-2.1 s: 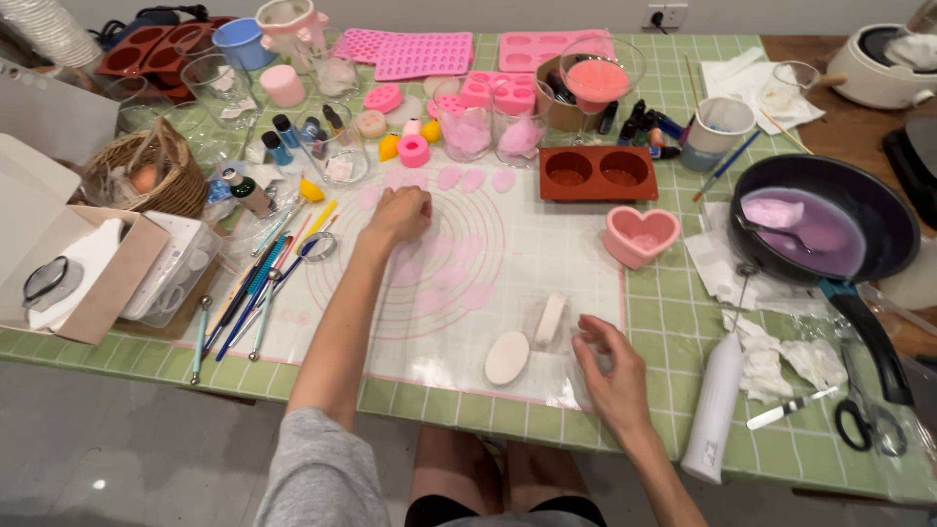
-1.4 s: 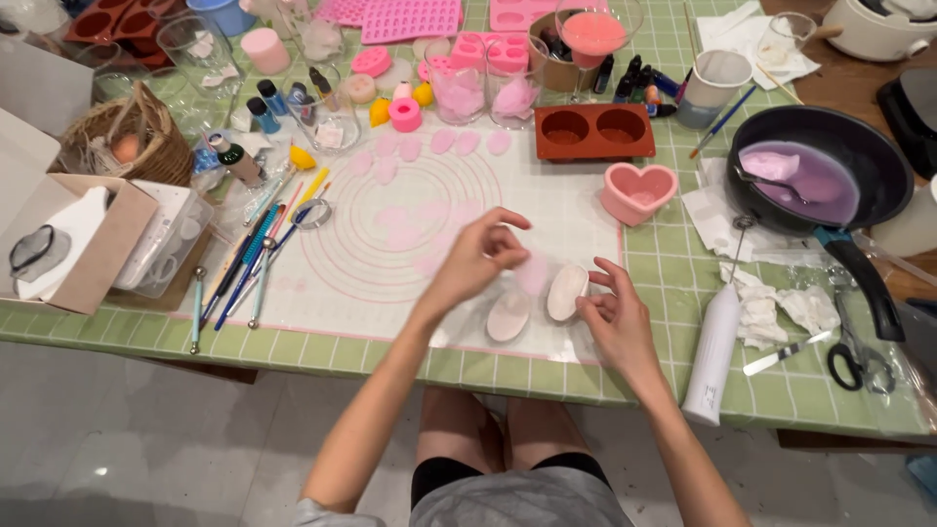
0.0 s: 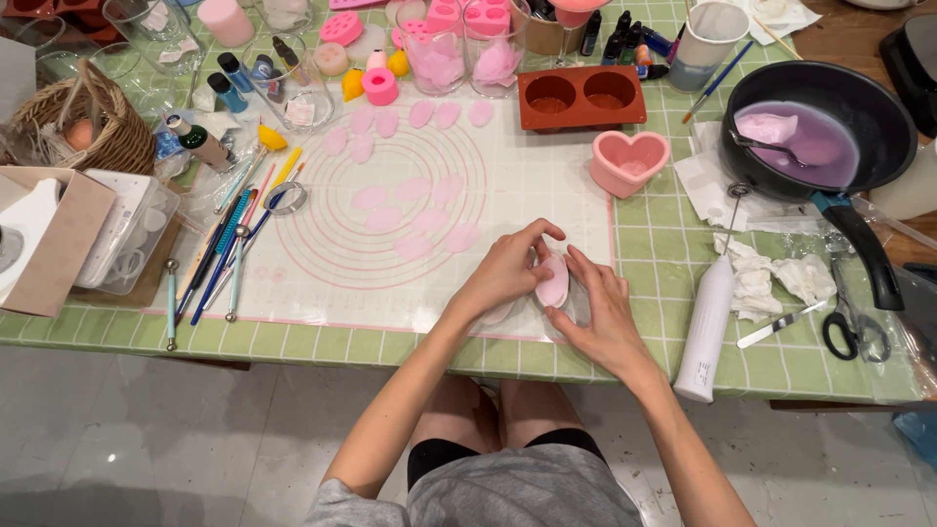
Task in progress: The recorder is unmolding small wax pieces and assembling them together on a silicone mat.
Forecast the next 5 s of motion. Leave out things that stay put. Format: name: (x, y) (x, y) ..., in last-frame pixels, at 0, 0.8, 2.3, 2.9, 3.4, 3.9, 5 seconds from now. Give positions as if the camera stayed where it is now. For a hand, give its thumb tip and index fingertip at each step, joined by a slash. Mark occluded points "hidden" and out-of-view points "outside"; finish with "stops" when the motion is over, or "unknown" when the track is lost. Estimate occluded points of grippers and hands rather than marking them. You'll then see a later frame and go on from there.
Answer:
white oval convex mold half: hidden hidden hidden (503, 293) (518, 271) (550, 279) (552, 279)
left hand: (548, 277)/(560, 240) (543, 264)/(557, 232) (537, 257)/(546, 232) (508, 306)/(490, 257) (527, 277)/(512, 247) (551, 271)/(539, 256) (552, 282)/(539, 259)
right hand: (551, 317)/(572, 248) (550, 319)/(561, 261) (547, 319)/(551, 290) (543, 322)/(566, 256) (548, 322)/(570, 256) (549, 321)/(566, 259) (551, 305)/(573, 268)

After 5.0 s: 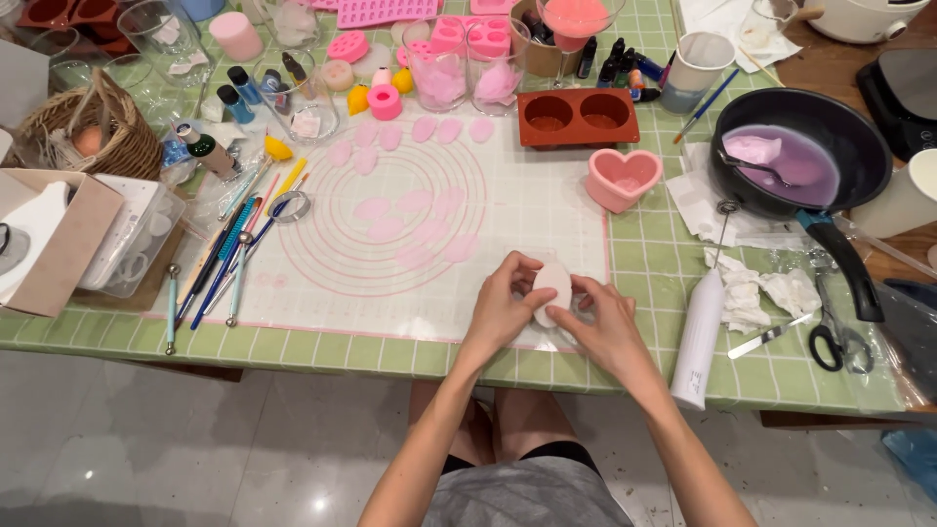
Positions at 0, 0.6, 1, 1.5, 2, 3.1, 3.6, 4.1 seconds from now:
white oval convex mold half: (552, 291) (541, 302) (544, 299) (544, 293) (544, 295) (512, 273) (558, 287) (557, 282)
white oval concave mold half: (553, 306) (541, 315) (547, 312) (549, 305) (553, 305) (516, 261) (569, 275) (572, 270)
left hand: (552, 294)/(540, 271) (545, 328)/(553, 295) (546, 312)/(551, 292) (557, 306)/(556, 284) (552, 304)/(555, 276) (528, 291)/(526, 276) (572, 318)/(562, 284) (571, 306)/(568, 277)
right hand: (551, 316)/(573, 281) (538, 328)/(540, 306) (542, 323)/(543, 305) (542, 321)/(544, 301) (542, 321)/(545, 297) (540, 314)/(568, 249) (568, 283)/(559, 267) (568, 280)/(562, 260)

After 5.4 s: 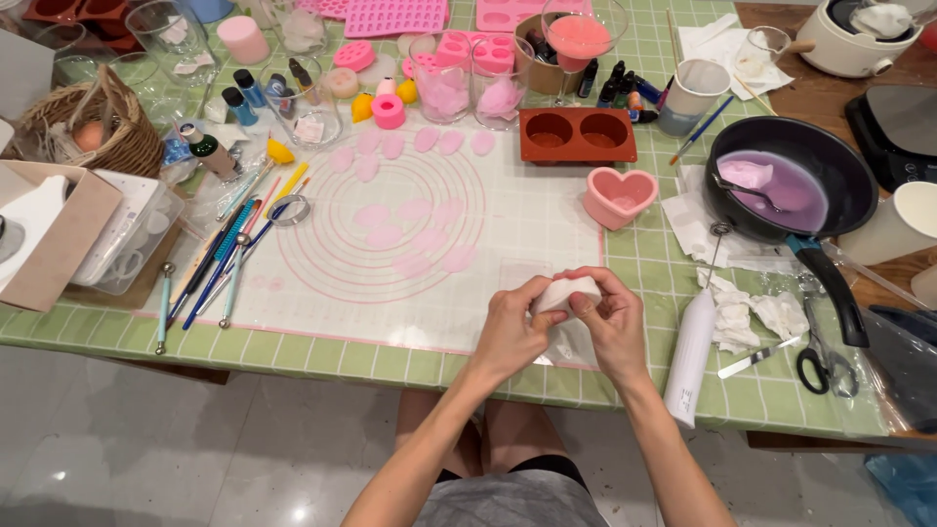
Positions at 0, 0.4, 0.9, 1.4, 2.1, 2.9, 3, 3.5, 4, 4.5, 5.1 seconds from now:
white oval convex mold half: (568, 291) (565, 288) (548, 282) (545, 286) (534, 288) (541, 292) (540, 292) (551, 290) (543, 289) (540, 290) (496, 309)
white oval concave mold half: hidden hidden hidden hidden (548, 271) (555, 274) (554, 275) (556, 280) (559, 285) (561, 290) (551, 293)
left hand: (563, 312)/(561, 290) (552, 299)/(554, 292) (552, 301)/(550, 282) (557, 305)/(555, 286) (547, 307)/(546, 283) (542, 309)/(546, 287) (540, 307)/(545, 285) (554, 325)/(547, 290) (541, 315)/(540, 293) (540, 306)/(536, 285) (509, 311)/(495, 292)
right hand: (571, 293)/(569, 276) (564, 289)/(565, 274) (551, 279)/(552, 263) (548, 281)/(549, 266) (550, 286)/(548, 263) (554, 285)/(553, 264) (554, 287)/(554, 265) (575, 288)/(560, 280) (562, 306)/(555, 285) (556, 309)/(553, 279) (571, 300)/(555, 283)

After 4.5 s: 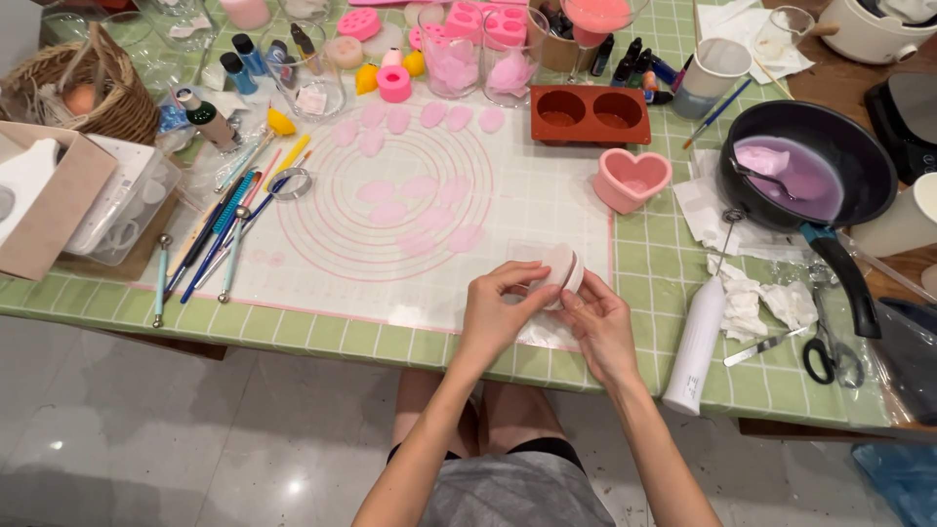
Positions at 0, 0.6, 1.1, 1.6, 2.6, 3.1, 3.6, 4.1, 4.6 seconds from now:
white oval convex mold half: (553, 272) (514, 289) (477, 306) stops
white oval concave mold half: (572, 274) (562, 276) (560, 285) (558, 290) (558, 286) (564, 302) (561, 313) stops
left hand: (551, 290)/(547, 268) (519, 293)/(505, 274) (548, 274)/(543, 266) (535, 271)/(526, 268) (552, 285)/(550, 276) (547, 269)/(545, 264) (561, 269)/(557, 260) (570, 275)/(571, 259) (559, 261)/(562, 250)
right hand: (566, 293)/(563, 263) (582, 284)/(566, 266) (581, 286)/(563, 276) (582, 289)/(562, 282) (577, 291)/(569, 277) (582, 292)/(574, 281) (607, 286)/(617, 284) (583, 288)/(609, 284) (577, 293)/(600, 285)

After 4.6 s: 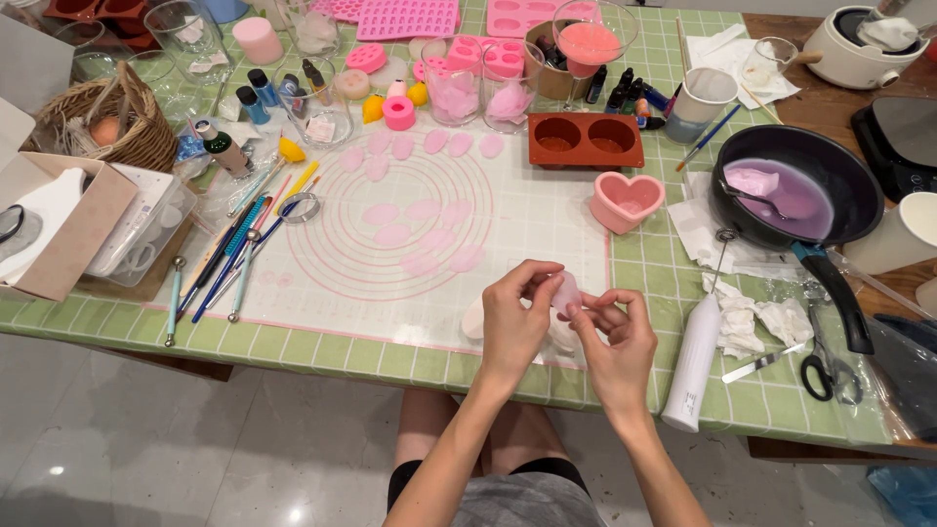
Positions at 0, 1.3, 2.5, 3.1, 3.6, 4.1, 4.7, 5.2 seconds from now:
thin pink wax petal: (565, 294) (415, 169) stops
left hand: (557, 279)/(559, 268) (409, 179)/(398, 183) (379, 209)/(393, 207) (377, 212)/(393, 209) (383, 212)/(393, 208) (397, 210)/(391, 202) (459, 245)/(475, 235) (464, 252)/(476, 245)
right hand: (574, 310)/(597, 302) (590, 293)/(585, 288) (584, 302)/(583, 295) stops

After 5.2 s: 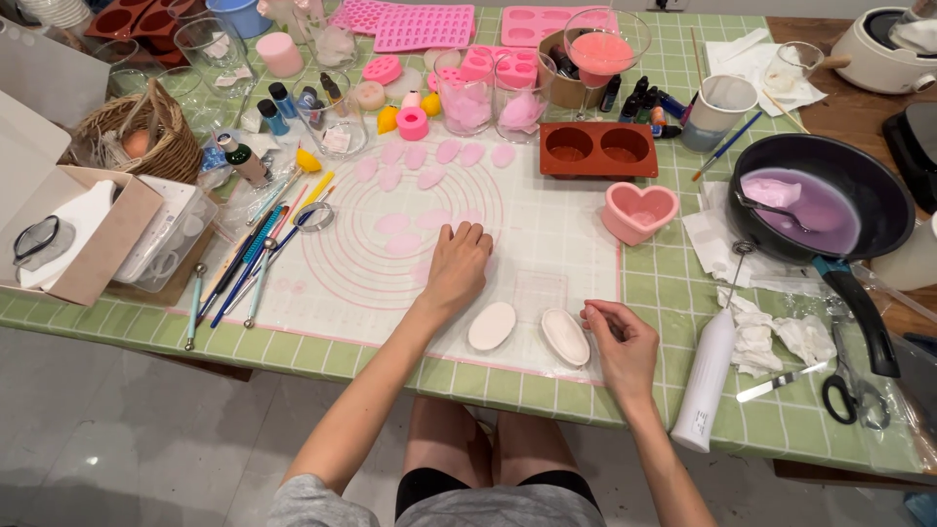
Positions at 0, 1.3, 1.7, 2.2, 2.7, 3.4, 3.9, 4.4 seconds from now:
thin pink wax petal: hidden (547, 311) (554, 334) stops
left hand: (472, 259)/(483, 252) (533, 293)/(533, 291) (554, 317)/(553, 317) (555, 332)/(561, 311) (550, 332)/(558, 307) (543, 328)/(560, 298) (548, 331)/(563, 295) (544, 319)/(566, 288)
right hand: (591, 313)/(589, 303) (575, 335)/(589, 301) (589, 338)/(586, 323) (588, 336)/(585, 330) (587, 339)/(586, 334) (568, 352)/(570, 343) (564, 352)/(569, 331) (561, 353)/(572, 322)

